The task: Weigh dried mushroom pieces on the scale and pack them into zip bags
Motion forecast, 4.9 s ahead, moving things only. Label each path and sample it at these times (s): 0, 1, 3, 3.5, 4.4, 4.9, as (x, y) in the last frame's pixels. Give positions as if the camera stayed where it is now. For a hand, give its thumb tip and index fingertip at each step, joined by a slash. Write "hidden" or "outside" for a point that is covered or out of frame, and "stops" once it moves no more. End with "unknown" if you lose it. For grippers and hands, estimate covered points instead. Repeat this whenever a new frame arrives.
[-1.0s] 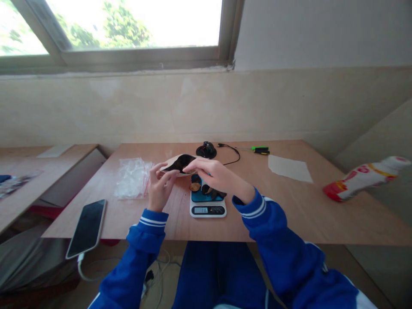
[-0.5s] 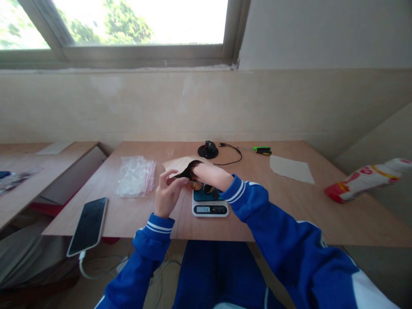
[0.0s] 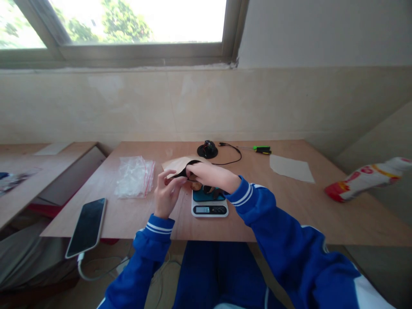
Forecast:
left hand: (181, 182)/(184, 179) (176, 169)/(176, 167) (181, 180)/(186, 179) (183, 181)/(188, 180) (183, 181)/(185, 179) (182, 179)/(185, 177)

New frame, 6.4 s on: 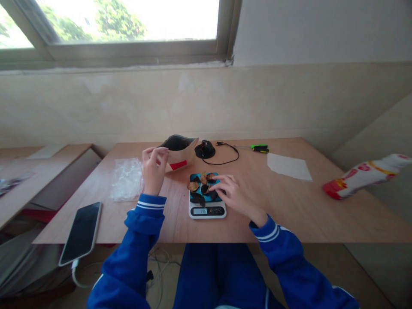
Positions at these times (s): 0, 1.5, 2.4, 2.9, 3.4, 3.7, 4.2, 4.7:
brown paper pouch with red label: (179, 154) (169, 152) stops
small tan dried mushroom piece: (203, 179) (203, 179) (204, 178) (203, 171) (169, 134) hidden hidden hidden
left hand: (167, 154)/(167, 150) (157, 193)/(157, 191) (183, 210)/(184, 205) (180, 210)/(183, 208) stops
right hand: (217, 189)/(211, 192) (265, 197)/(258, 194) (210, 179)/(206, 173) (203, 175)/(203, 172) (170, 129)/(170, 122) (207, 150)/(203, 147) (239, 194)/(234, 192) (237, 196)/(232, 195)

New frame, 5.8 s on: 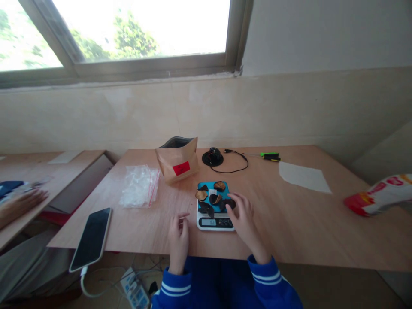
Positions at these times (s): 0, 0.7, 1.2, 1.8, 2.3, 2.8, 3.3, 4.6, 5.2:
clear zip bag: (139, 186) (140, 183) (134, 188) (145, 198) (143, 196) (141, 198) (142, 198) (194, 200) (191, 218)
small dark dried mushroom piece: (204, 188) (204, 188) (204, 188) (208, 180) (208, 159) (204, 158) (184, 135) hidden hidden
left hand: (184, 218)/(188, 215) (149, 186)/(146, 186) (137, 203)/(136, 200) (146, 220)/(146, 218) (145, 221)/(144, 219) (143, 221)/(143, 219) (144, 220)/(144, 219) (200, 220)/(195, 214) (176, 233)/(173, 216)
right hand: (228, 205)/(228, 196) (244, 206)/(240, 200) (221, 189)/(216, 188) (207, 173)/(208, 175) (208, 148)/(209, 153) (205, 149)/(205, 152) (185, 125)/(186, 128) (201, 218)/(200, 205) (214, 217)/(209, 217)

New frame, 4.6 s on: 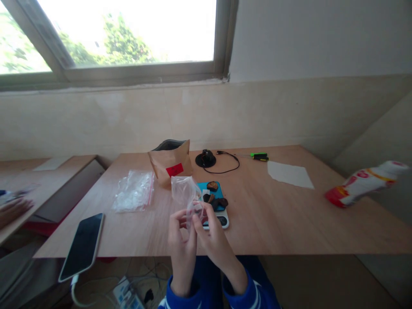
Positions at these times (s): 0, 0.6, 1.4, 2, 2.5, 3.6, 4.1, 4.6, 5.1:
clear zip bag: (187, 199) (184, 217) (174, 228) (192, 212) (201, 209) (184, 201) (186, 200) stops
bunch of dried mushroom pieces: (212, 201) (212, 201) (204, 202) (208, 200) (222, 183) (206, 197) (203, 199) (197, 201) (195, 204)
left hand: (193, 218)/(189, 213) (170, 231)/(166, 215) (166, 221)/(162, 207) (183, 198)/(180, 199) (191, 196)/(189, 200) (186, 198)/(185, 201) (190, 199)/(191, 201) (189, 200)/(187, 204) (191, 201)/(187, 204)
right hand: (194, 216)/(193, 204) (206, 215)/(202, 215) (196, 210)/(198, 193) (201, 204)/(204, 198) (230, 175)/(218, 174) (200, 198)/(203, 193) (195, 201)/(194, 193) (192, 203)/(183, 193) (195, 203)/(188, 201)

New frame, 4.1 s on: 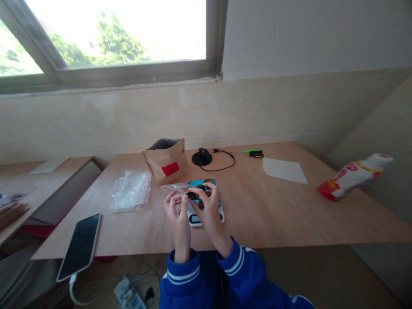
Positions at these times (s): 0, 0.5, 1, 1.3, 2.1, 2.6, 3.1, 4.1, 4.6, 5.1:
clear zip bag: (181, 197) (183, 198) (183, 200) (186, 202) (171, 203) (176, 204) (186, 202) (194, 204) (193, 205) (210, 200)
bunch of dried mushroom pieces: (198, 197) (192, 199) (191, 201) (193, 204) (174, 205) (178, 208) (187, 206) (195, 207) (195, 204) (212, 202)
round brown dried mushroom piece: (209, 182) (209, 182) (209, 182) (209, 182) (204, 186) (200, 190) (209, 187) (198, 188) (196, 199) (219, 201)
left hand: (185, 196)/(186, 199) (183, 197)/(182, 202) (185, 198)/(182, 201) (188, 198)/(185, 203) (157, 201)/(154, 205) (161, 200)/(161, 203) (170, 198)/(170, 202) (180, 198)/(181, 202) (176, 202)/(178, 208) (187, 200)/(183, 195)
right hand: (190, 198)/(189, 191) (187, 201)/(178, 191) (190, 201)/(183, 198) (195, 199)/(187, 193) (190, 194)/(196, 181) (198, 189)/(196, 190) (206, 186)/(204, 185) (196, 186)/(190, 180) (208, 204)/(206, 194) (232, 193)/(229, 193)

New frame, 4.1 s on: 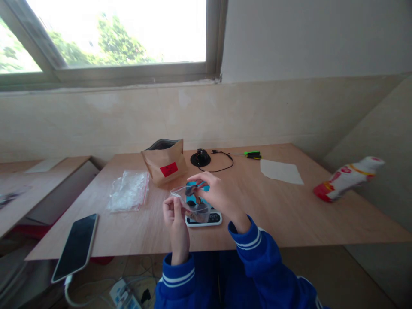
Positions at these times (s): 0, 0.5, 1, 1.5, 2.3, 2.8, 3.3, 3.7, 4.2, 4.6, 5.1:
clear zip bag: (192, 204) (191, 205) (208, 200) (210, 213) (209, 216) (212, 214) (213, 213) (213, 215) (211, 217) (212, 217) (213, 221)
bunch of dried mushroom pieces: (192, 207) (193, 204) (209, 203) (207, 218) (208, 222) (209, 220) (210, 220) (210, 221) (209, 223) (210, 222) (212, 225)
round brown dried mushroom piece: (196, 188) (194, 199) (217, 202) (222, 213) (220, 213) (224, 213) (225, 213) (224, 214) (222, 218) (224, 218) (225, 222)
left hand: (178, 198)/(179, 202) (174, 201)/(176, 208) (185, 200)/(181, 196) (186, 202)/(192, 203) (180, 205)/(187, 211) (187, 204)/(189, 204) (189, 205)/(190, 204) (188, 205)/(190, 207) (186, 205)/(189, 208) (187, 205)/(190, 209) (191, 209)/(191, 212)
right hand: (195, 186)/(188, 180) (206, 204)/(204, 194) (230, 193)/(227, 193) (235, 199)/(232, 198) (229, 199)/(225, 201) (235, 198)/(232, 199) (239, 198)/(235, 200) (237, 199)/(233, 202) (230, 203)/(227, 204) (232, 204)/(227, 206) (234, 205)/(228, 207)

